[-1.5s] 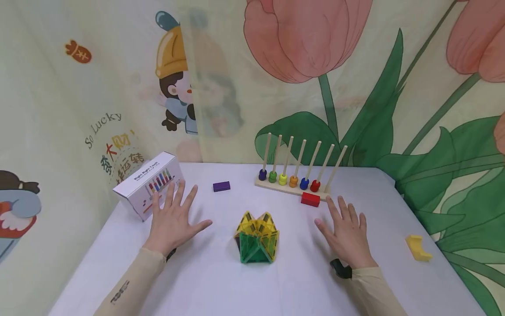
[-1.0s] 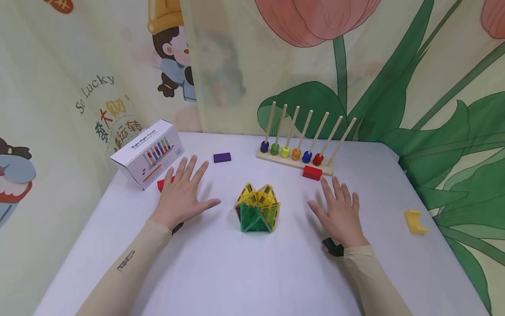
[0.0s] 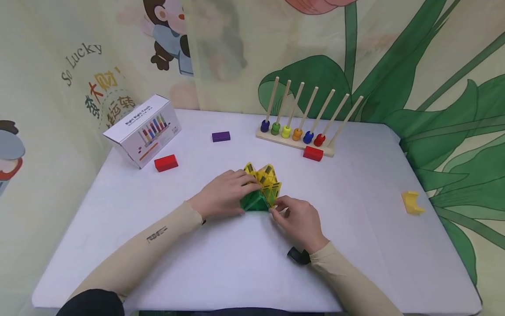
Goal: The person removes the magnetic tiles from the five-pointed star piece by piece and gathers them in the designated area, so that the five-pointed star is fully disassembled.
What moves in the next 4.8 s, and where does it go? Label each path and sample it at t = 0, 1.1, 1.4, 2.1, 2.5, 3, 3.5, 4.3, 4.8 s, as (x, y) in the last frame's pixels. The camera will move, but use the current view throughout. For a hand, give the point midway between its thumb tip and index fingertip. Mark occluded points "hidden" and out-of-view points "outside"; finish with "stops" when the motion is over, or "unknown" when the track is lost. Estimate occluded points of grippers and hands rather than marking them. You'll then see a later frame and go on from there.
green triangular tile: (260, 201) (259, 193) (259, 193) (276, 199) (325, 203) stops
green triangular tile: (248, 200) (248, 200) (248, 200) (248, 200) (248, 200) (248, 200) (250, 188) (230, 251) (230, 251)
teal triangular tile: (256, 206) (256, 206) (256, 206) (256, 206) (256, 206) (256, 206) (256, 206) (256, 206) (246, 188)
left hand: (252, 201) (250, 191) (250, 192) (250, 191) (249, 191) (249, 191) (248, 191) (247, 189) (246, 187)
right hand: (272, 210) (263, 199) (262, 199) (279, 212) (330, 215) (276, 199) (260, 198) (245, 222) (253, 189)

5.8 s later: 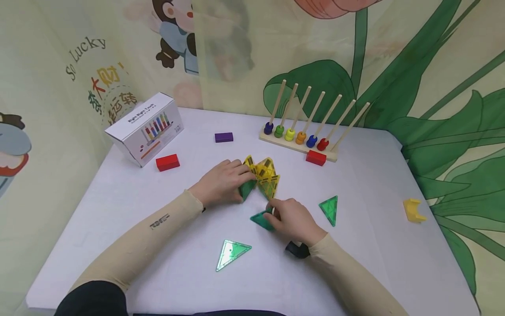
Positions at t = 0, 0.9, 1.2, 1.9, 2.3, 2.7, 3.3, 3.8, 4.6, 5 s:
teal triangular tile: (263, 219) (284, 252) stops
green triangular tile: (246, 189) (246, 189) (250, 185) (251, 184) (256, 184) (261, 181) (264, 180) (266, 181) (299, 178) (298, 182)
left hand: (248, 189) (250, 190) (250, 189) (245, 169) (243, 174) (240, 183) (251, 184) stops
right hand: (264, 218) (256, 204) (248, 195) (250, 196) (254, 191) (259, 189) (261, 185) (264, 187) (301, 185) (287, 179)

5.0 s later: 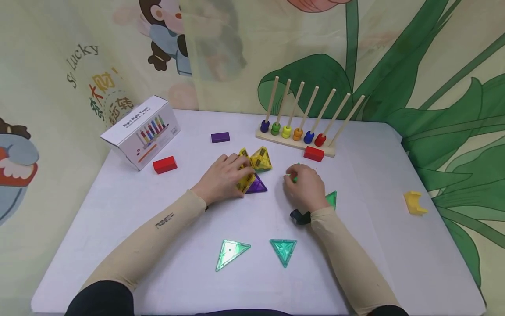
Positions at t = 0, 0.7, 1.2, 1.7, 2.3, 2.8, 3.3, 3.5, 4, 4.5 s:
purple triangular tile: (257, 186) (258, 188) (266, 186) (267, 186) (269, 186) (264, 199) (280, 208) (292, 210) (294, 215) (301, 205)
yellow triangular tile: (248, 182) (248, 182) (259, 194) (259, 194) (261, 194) (255, 197) (219, 217) (207, 222) stops
left hand: (249, 184) (249, 184) (249, 184) (250, 182) (250, 183) (251, 201) (214, 214) (206, 219) (223, 171) (247, 157)
right hand: (284, 177) (254, 182) (260, 186) (261, 187) (263, 189) (256, 196) (280, 200) (294, 202) (284, 201) (247, 189)

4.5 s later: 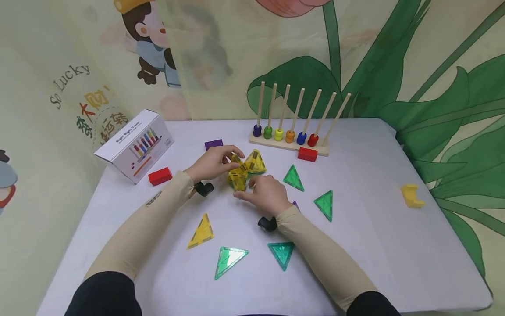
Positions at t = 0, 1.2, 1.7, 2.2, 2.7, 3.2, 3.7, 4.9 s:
yellow triangular tile: hidden (244, 183) (246, 183) (246, 182) (262, 180) (248, 216) stops
left hand: (239, 162) (228, 167) (235, 177) (241, 184) stops
right hand: (241, 194) (249, 186) (250, 186) (249, 186) (259, 191) (249, 215) (246, 184) (249, 188)

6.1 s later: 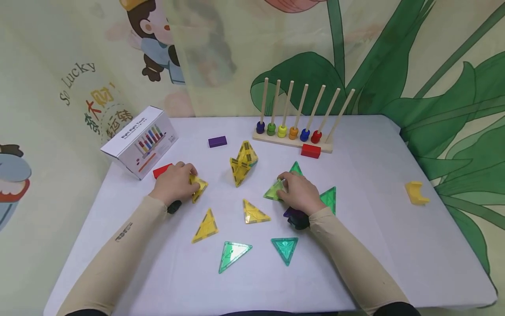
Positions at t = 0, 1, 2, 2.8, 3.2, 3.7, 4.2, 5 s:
yellow triangular tile: (198, 186) (186, 179) stops
yellow triangular tile: (238, 172) (241, 171) (246, 174) (254, 171) (264, 168) (263, 162) stops
yellow triangular tile: (247, 154) (247, 154) (236, 158) (236, 158) (235, 159) (233, 159) stops
left hand: (195, 182) (236, 164) (238, 175) (234, 174) (232, 174) (230, 175) stops
right hand: (276, 187) (242, 184) (249, 178) (253, 177) (262, 175) (259, 163) (244, 176) (243, 175)

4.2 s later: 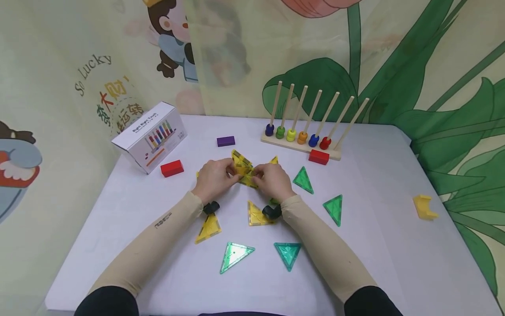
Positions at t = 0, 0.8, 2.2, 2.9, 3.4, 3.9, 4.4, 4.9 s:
yellow triangular tile: (240, 169) (238, 171) (228, 175) (238, 170) (232, 168) (236, 172) (242, 178) (241, 178)
left hand: (237, 175) (235, 178) (226, 182) (237, 176) (234, 173) (236, 177) (235, 181) (233, 181)
right hand: (251, 177) (250, 177) (250, 176) (250, 180) (250, 183) (257, 189) (255, 174) (249, 170)

